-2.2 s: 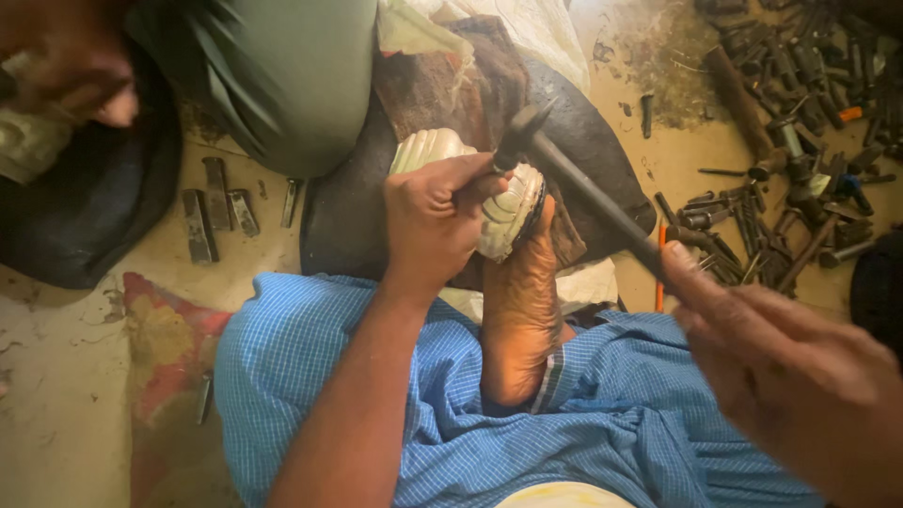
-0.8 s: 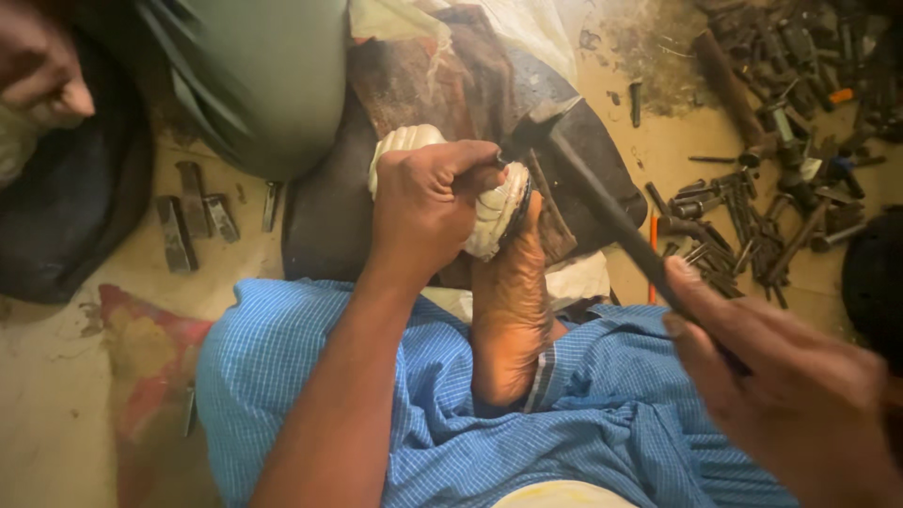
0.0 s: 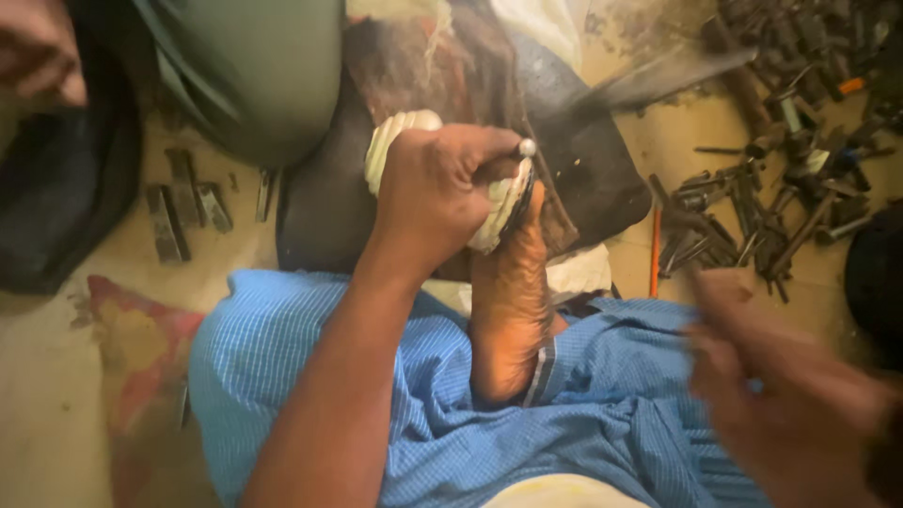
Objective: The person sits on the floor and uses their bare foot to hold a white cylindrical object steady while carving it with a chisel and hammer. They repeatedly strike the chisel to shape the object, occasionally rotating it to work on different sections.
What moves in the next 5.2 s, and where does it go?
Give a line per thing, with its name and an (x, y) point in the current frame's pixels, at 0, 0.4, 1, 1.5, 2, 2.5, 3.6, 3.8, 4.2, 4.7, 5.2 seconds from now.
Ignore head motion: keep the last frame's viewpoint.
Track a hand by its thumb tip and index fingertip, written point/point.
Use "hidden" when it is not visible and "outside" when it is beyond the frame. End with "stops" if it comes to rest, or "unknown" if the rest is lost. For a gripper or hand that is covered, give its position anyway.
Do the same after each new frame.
dark-handled hammer: (663, 198) (648, 233) (704, 247) (666, 256) (641, 264) (634, 270) (547, 169) (529, 127) (532, 253) (611, 283) (601, 283)
small steel chisel: (523, 152) (530, 161) (537, 169) (541, 174) (543, 180) (550, 185) (396, 239) (400, 195) (413, 141) (431, 63) (421, 114)
white carved cylinder: (451, 175) (451, 175) (451, 175) (451, 175) (451, 175) (451, 175) (433, 178) (443, 168) (508, 182) (503, 170) (516, 174)
left hand: (516, 166)/(519, 139) (500, 173)/(523, 142) (506, 180)/(534, 151) (507, 183)/(532, 167) (504, 185)/(533, 175) (521, 186)/(532, 183) (413, 239)/(413, 224) (414, 201)/(395, 180) (488, 98)/(482, 86) (445, 61)/(438, 55) (432, 114)/(427, 111)
right hand: (709, 326)/(712, 276) (685, 342)/(705, 293) (699, 345)/(721, 300) (666, 347)/(693, 304) (648, 362)/(672, 318) (637, 370)/(661, 327) (507, 159)/(522, 127) (513, 173)/(524, 158) (502, 275)/(505, 262) (588, 325)/(581, 310) (586, 329)/(575, 318)

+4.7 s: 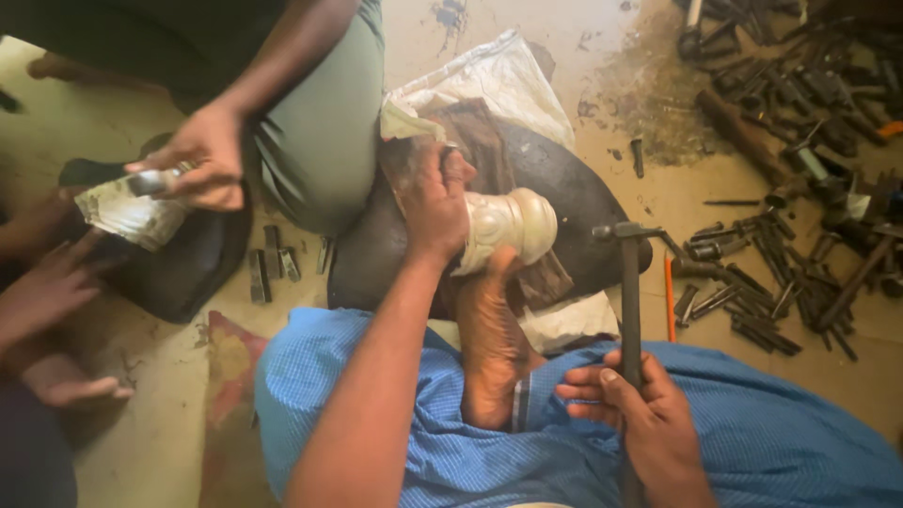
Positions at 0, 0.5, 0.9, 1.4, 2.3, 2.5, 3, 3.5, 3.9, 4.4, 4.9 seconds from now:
dark-handled hammer: (631, 332) (627, 334) (626, 342) (657, 301) (646, 234) (663, 210) (601, 230) (717, 190) (734, 186) (758, 180) (598, 195)
small steel chisel: (449, 152) (437, 190) (403, 185) (475, 197) (472, 199) (474, 199) (462, 198) (470, 201) (473, 200) (474, 199) (480, 197)
left hand: (459, 150)/(456, 146) (445, 190)/(442, 187) (420, 191)/(415, 172) (473, 204)/(472, 178) (468, 204)/(463, 154) (470, 204)/(461, 153) (461, 207)/(444, 147) (465, 209)/(449, 152) (475, 204)/(453, 151) (475, 202)/(455, 149) (486, 202)/(466, 144)
right hand: (609, 373)/(603, 359) (614, 380)/(604, 369) (624, 399)/(614, 384) (677, 388)/(672, 363) (698, 352)/(705, 261) (723, 339)/(736, 254) (662, 320)/(646, 260) (762, 312)/(773, 243) (680, 313)/(666, 247) (735, 297)/(744, 232) (658, 288)/(657, 224)

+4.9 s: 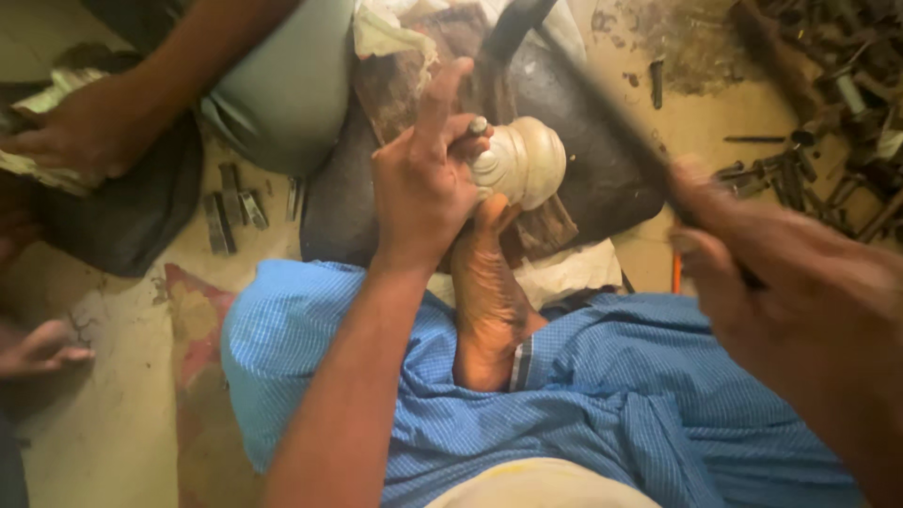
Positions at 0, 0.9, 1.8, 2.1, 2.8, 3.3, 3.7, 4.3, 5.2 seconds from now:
dark-handled hammer: (621, 127) (584, 180) (633, 147) (638, 147) (606, 184) (635, 240) (674, 213) (646, 173) (609, 196)
small steel chisel: (477, 128) (479, 132) (487, 127) (486, 124) (496, 129) (478, 125) (486, 125) (494, 130) (500, 137)
left hand: (482, 135)/(461, 60) (486, 133)/(478, 59) (469, 128)/(489, 54) (471, 128)/(491, 54) (472, 131)/(505, 55) (463, 136)/(483, 63) (458, 137)/(499, 68) (463, 140)/(509, 72) (482, 141)/(519, 78)
right hand: (681, 240)/(690, 164) (656, 260)/(660, 204) (649, 272)/(654, 218) (651, 268)/(658, 210) (641, 282)/(652, 229) (644, 324)/(663, 272) (676, 313)/(704, 257) (660, 290)/(680, 247) (632, 292)/(647, 243)

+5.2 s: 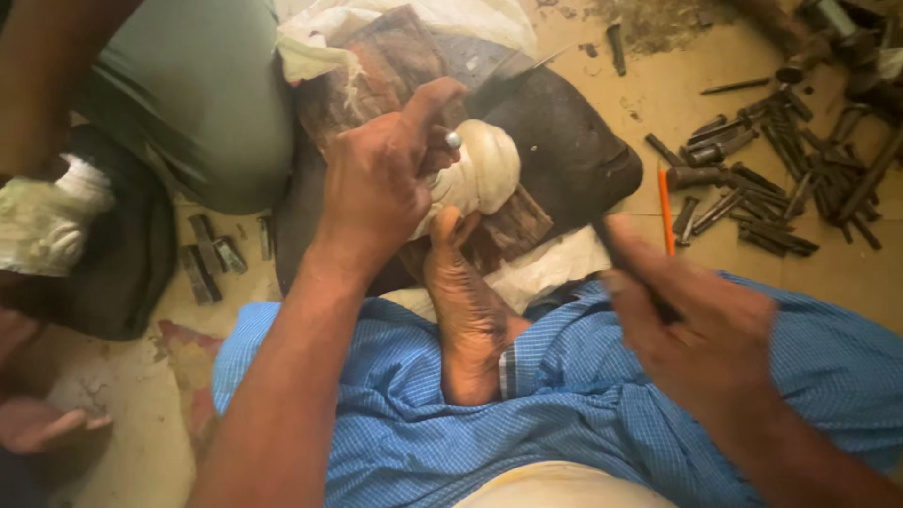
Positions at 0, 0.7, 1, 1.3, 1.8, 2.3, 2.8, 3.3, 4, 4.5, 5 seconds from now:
dark-handled hammer: (576, 183) (567, 217) (687, 207) (672, 207) (675, 165) (796, 75) (575, 100) (624, 73) (744, 80) (556, 151) (612, 143)
small steel chisel: (451, 143) (459, 147) (315, 125) (380, 140) (418, 147) (419, 146) (413, 144) (426, 140) (425, 137) (431, 136) (435, 132)
left hand: (437, 149)/(455, 81) (446, 149)/(456, 85) (332, 141)/(316, 94) (393, 151)/(374, 99) (410, 153)/(392, 86) (416, 151)/(398, 93) (410, 149)/(379, 90) (416, 150)/(398, 80) (415, 147)/(403, 75) (430, 140)/(411, 75) (412, 145)/(423, 65)
right hand: (616, 280)/(622, 226) (604, 301)/(614, 249) (667, 301)/(687, 243) (678, 307)/(696, 247) (700, 277)/(716, 195) (763, 260)/(768, 204) (691, 243)/(679, 151) (690, 233)/(686, 149) (737, 209)/(728, 183) (641, 275)/(608, 214) (646, 244)/(659, 169)

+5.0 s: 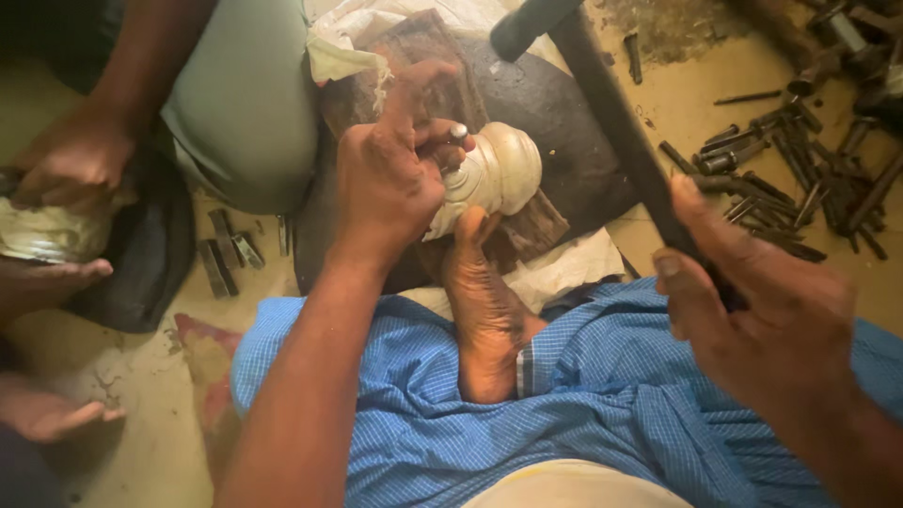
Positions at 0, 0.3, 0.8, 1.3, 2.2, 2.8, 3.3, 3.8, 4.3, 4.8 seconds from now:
dark-handled hammer: (632, 148) (620, 142) (620, 166) (592, 184) (650, 181) (483, 83) (391, 109) (638, 123) (725, 210) (726, 206)
small steel chisel: (457, 134) (462, 134) (466, 136) (470, 138) (342, 85) (389, 183) (380, 191) (373, 197) (461, 140) (448, 168)
white carved cylinder: (483, 175) (483, 175) (483, 175) (483, 175) (483, 175) (450, 161) (427, 191) (427, 179) stops
left hand: (433, 146)/(449, 68) (428, 142)/(456, 68) (438, 140)/(466, 71) (447, 143)/(479, 75) (354, 90)/(348, 68) (390, 180)/(389, 172) (421, 219)/(416, 217) (387, 202)/(373, 180) (474, 147)/(459, 118) (476, 168)/(454, 140)
right hand: (663, 248)/(677, 174) (658, 250)/(669, 182) (652, 267)/(666, 201) (626, 287)/(638, 228) (613, 253)/(621, 231) (470, 145)/(485, 117) (429, 172)/(418, 118) (626, 204)/(626, 170) (729, 307)/(732, 276) (740, 312)/(738, 271)

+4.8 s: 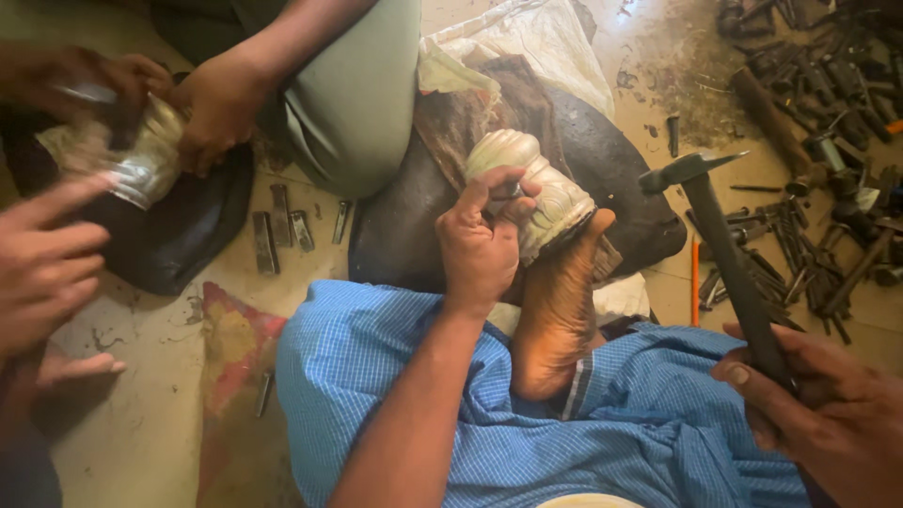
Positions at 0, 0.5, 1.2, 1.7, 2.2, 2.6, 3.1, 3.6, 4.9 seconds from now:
dark-handled hammer: (734, 275) (710, 263) (711, 173) (650, 211) (710, 155) (633, 203) (633, 218) (633, 231) (750, 264)
small steel chisel: (511, 193) (528, 194) (522, 189) (530, 190) (527, 188) (528, 189) (531, 194) (533, 205) (449, 199)
left hand: (535, 198)/(524, 169) (528, 197)/(532, 158) (540, 188)/(513, 155) (530, 190)/(516, 154) (538, 188)/(513, 155) (529, 190)/(512, 154) (533, 208)/(524, 160) (547, 195)/(531, 168) (444, 192)/(430, 177)
right hand: (741, 370)/(737, 335) (744, 364)/(769, 291) (802, 289)/(799, 210) (749, 313)/(702, 238) (830, 292)/(819, 224) (771, 311)/(721, 242) (710, 285)/(717, 267) (685, 275)/(689, 287) (758, 345)/(763, 325)

